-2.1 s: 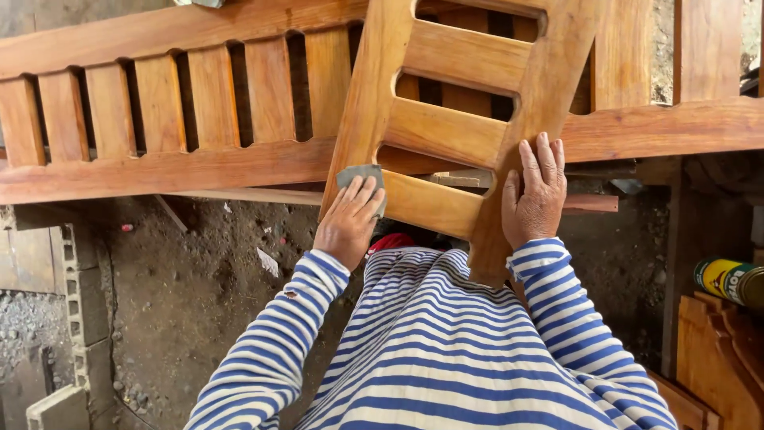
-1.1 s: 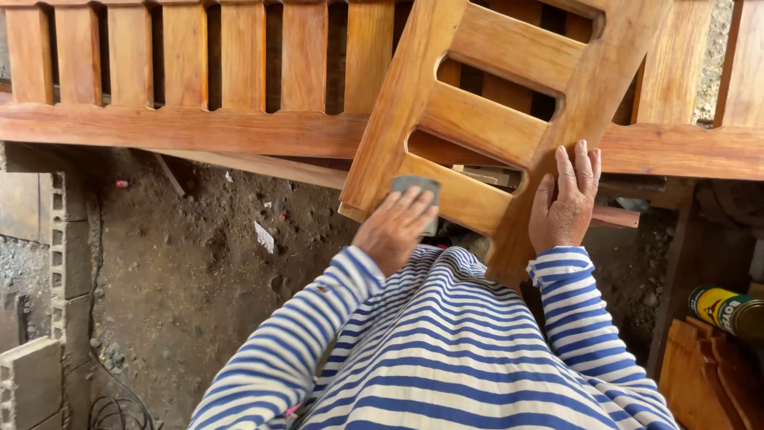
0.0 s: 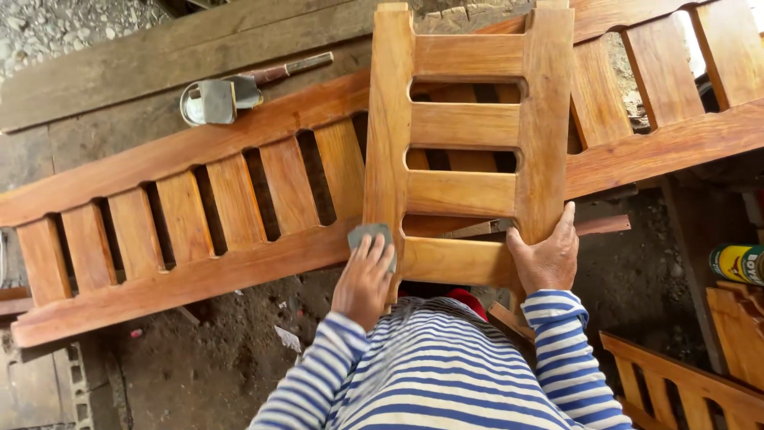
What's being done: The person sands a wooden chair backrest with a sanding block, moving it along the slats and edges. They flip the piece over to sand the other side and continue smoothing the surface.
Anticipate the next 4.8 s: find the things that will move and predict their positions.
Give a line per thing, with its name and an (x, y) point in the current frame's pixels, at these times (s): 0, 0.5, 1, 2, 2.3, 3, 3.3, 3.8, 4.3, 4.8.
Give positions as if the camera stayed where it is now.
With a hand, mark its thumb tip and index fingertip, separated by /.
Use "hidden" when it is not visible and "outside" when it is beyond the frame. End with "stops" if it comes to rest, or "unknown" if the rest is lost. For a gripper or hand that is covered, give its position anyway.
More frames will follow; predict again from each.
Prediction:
short wooden backrest panel with four slats: (463, 158) (462, 153) (465, 157) (460, 158) (451, 150) (379, 158) (376, 156) (354, 184) (400, 192) (439, 195)
grey sanding block: (371, 244) (394, 45) (395, 94) (360, 226) (366, 231) (351, 237) (351, 245) (344, 269) (334, 278) (310, 305)
left hand: (391, 268)/(394, 241) (407, 65)/(415, 45) (413, 119)/(416, 93) (377, 251)/(379, 226) (382, 256)/(385, 231) (360, 255)/(366, 230) (356, 264)/(365, 239) (337, 280)/(345, 262) (316, 288)/(327, 278) (301, 318)/(306, 312)
right hand: (512, 235)/(574, 203) (511, 221)/(566, 193) (513, 223)/(563, 199) (565, 196)/(574, 215) (559, 178)/(578, 187) (401, 227)/(416, 208) (405, 220)/(412, 213) (370, 234)/(398, 158) (453, 317)/(421, 250) (480, 297)/(456, 260)

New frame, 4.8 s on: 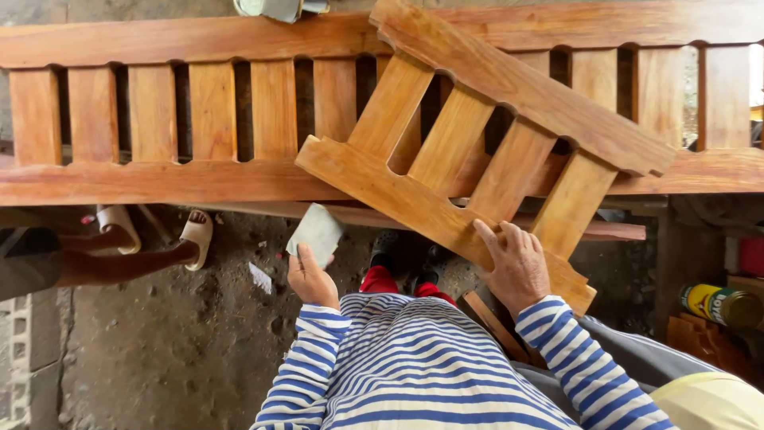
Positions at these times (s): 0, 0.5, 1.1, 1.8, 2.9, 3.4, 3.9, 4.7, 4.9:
short wooden backrest panel with four slats: (477, 158) (473, 143) (474, 138) (473, 143) (479, 140) (470, 137) (454, 113) (448, 110) (449, 109)
grey sanding block: (315, 236) (356, 184) (401, 190) (456, 206) (309, 131) (414, 178) (523, 208) (512, 198) (420, 167)
left hand: (305, 247)/(309, 243) (362, 198)/(362, 181) (422, 208)/(425, 202) (462, 232)/(475, 212) (335, 146)/(334, 130) (429, 204)/(439, 196) (523, 236)/(538, 218) (522, 225)/(531, 202) (439, 189)/(448, 181)
right hand: (488, 266)/(477, 224) (484, 251)/(479, 204) (589, 258)/(609, 246) (595, 257)/(577, 267) (583, 266)/(571, 272) (602, 246)/(587, 247) (620, 202)/(608, 213) (629, 190)/(615, 202) (631, 196)/(624, 205)

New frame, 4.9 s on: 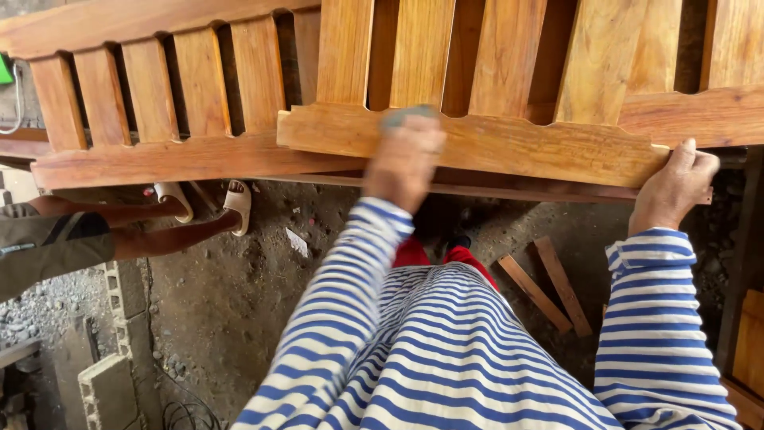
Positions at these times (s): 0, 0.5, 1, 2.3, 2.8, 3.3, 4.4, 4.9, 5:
short wooden backrest panel with four slats: (463, 50) (456, 43) (456, 43) (450, 31) (449, 35) (446, 34) (447, 42) (448, 44) (454, 42)
grey sanding block: (411, 125) (310, 124) (478, 149) (461, 148) (481, 148) (464, 131) (633, 173) (483, 168) (580, 170)
left hand: (435, 151)/(445, 140) (292, 108)/(302, 103) (360, 137)/(388, 136) (351, 99)/(349, 75) stops
right hand: (695, 145)/(686, 157) (476, 170)/(475, 157) (479, 152)/(484, 138) (468, 155)/(460, 131) (482, 149)/(475, 127) (468, 123)/(466, 112) (622, 160)/(627, 162) (495, 169)/(485, 152) (568, 162)/(570, 154)

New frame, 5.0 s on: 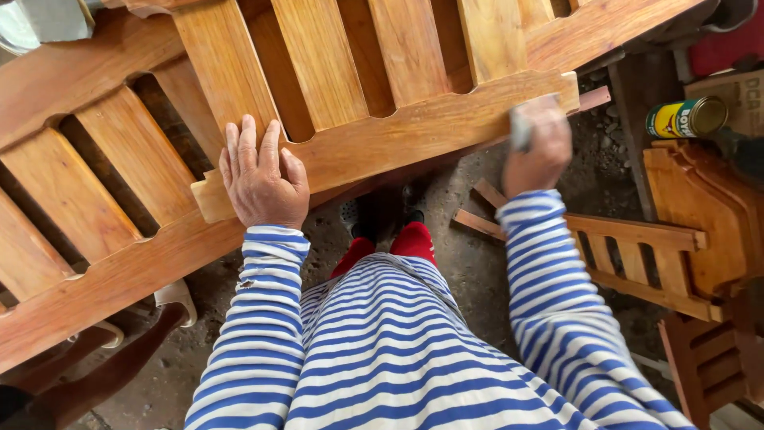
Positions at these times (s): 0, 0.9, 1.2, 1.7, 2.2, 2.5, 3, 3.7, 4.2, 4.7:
grey sanding block: (529, 123) (531, 110) (354, 156) (558, 103) (429, 155) (528, 120) (488, 100) (482, 111) (355, 176) (533, 100)
left hand: (285, 154)/(275, 126) (237, 178)/(230, 149) (238, 185)/(233, 152) (240, 187)/(238, 157) stops
right hand: (516, 120)/(514, 112) (512, 111)/(515, 95) (349, 165)/(348, 143) (543, 96)/(544, 85) (413, 159)/(407, 152) (507, 114)/(511, 102) (468, 105)/(469, 92) (456, 115)/(456, 105) (339, 185)/(335, 169) (513, 92)/(517, 83)

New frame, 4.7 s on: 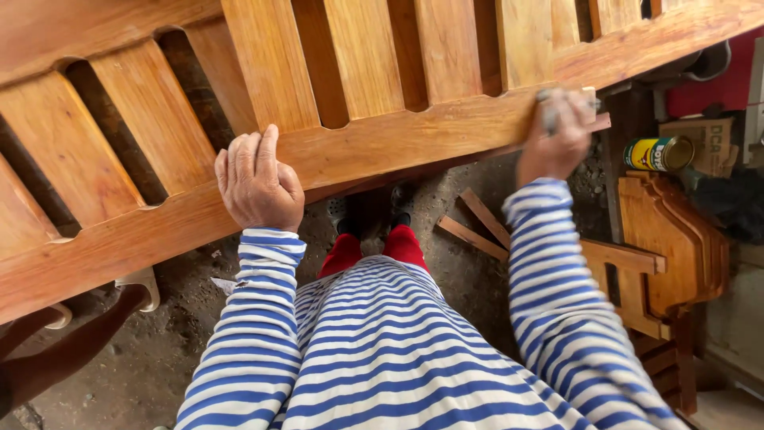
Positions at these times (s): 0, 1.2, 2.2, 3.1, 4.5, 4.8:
short wooden backrest panel with four slats: (407, 45) (406, 46) (417, 36) (416, 47) (420, 46) (422, 51)
grey sanding block: (556, 112) (277, 173) (257, 161) (418, 175) (276, 206) (431, 174)
left hand: (272, 160)/(273, 127) (291, 183)/(293, 170) (287, 158)/(268, 149) (426, 175)/(430, 164) (307, 194)/(301, 184) (448, 174)/(447, 155)
right hand: (538, 103)/(543, 94) (500, 142)/(470, 162) (547, 81)/(548, 64) (555, 74)/(553, 58) (580, 75)/(580, 68) (585, 71)/(577, 72)

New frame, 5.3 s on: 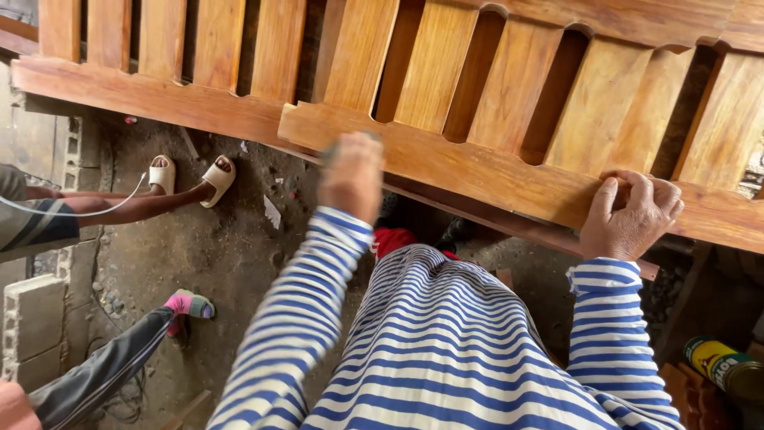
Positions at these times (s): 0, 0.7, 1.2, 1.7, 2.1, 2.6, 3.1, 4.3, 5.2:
short wooden backrest panel with four slats: (475, 79) (479, 73) (471, 77) (475, 79) (477, 73) (481, 69) (483, 76) (470, 77) (509, 92)
grey sanding block: (351, 152) (326, 117) (390, 130) (473, 186) (386, 148) (601, 201) (328, 120) (473, 184) (328, 143)
left hand: (379, 158)/(382, 143) (354, 126)/(347, 104) (414, 148)/(429, 131) (488, 207)/(503, 195) (417, 169)/(426, 155) (611, 240)/(630, 224) (356, 131)/(358, 113) (484, 211)/(496, 196) (349, 150)/(350, 135)
right hand: (616, 181)/(614, 177) (620, 177)/(618, 174) (620, 183)/(622, 201) (628, 189)/(625, 198) (635, 193)/(632, 194) (690, 267)/(687, 262) (639, 210)/(646, 203) (605, 178)/(604, 172) (674, 177)/(667, 178)

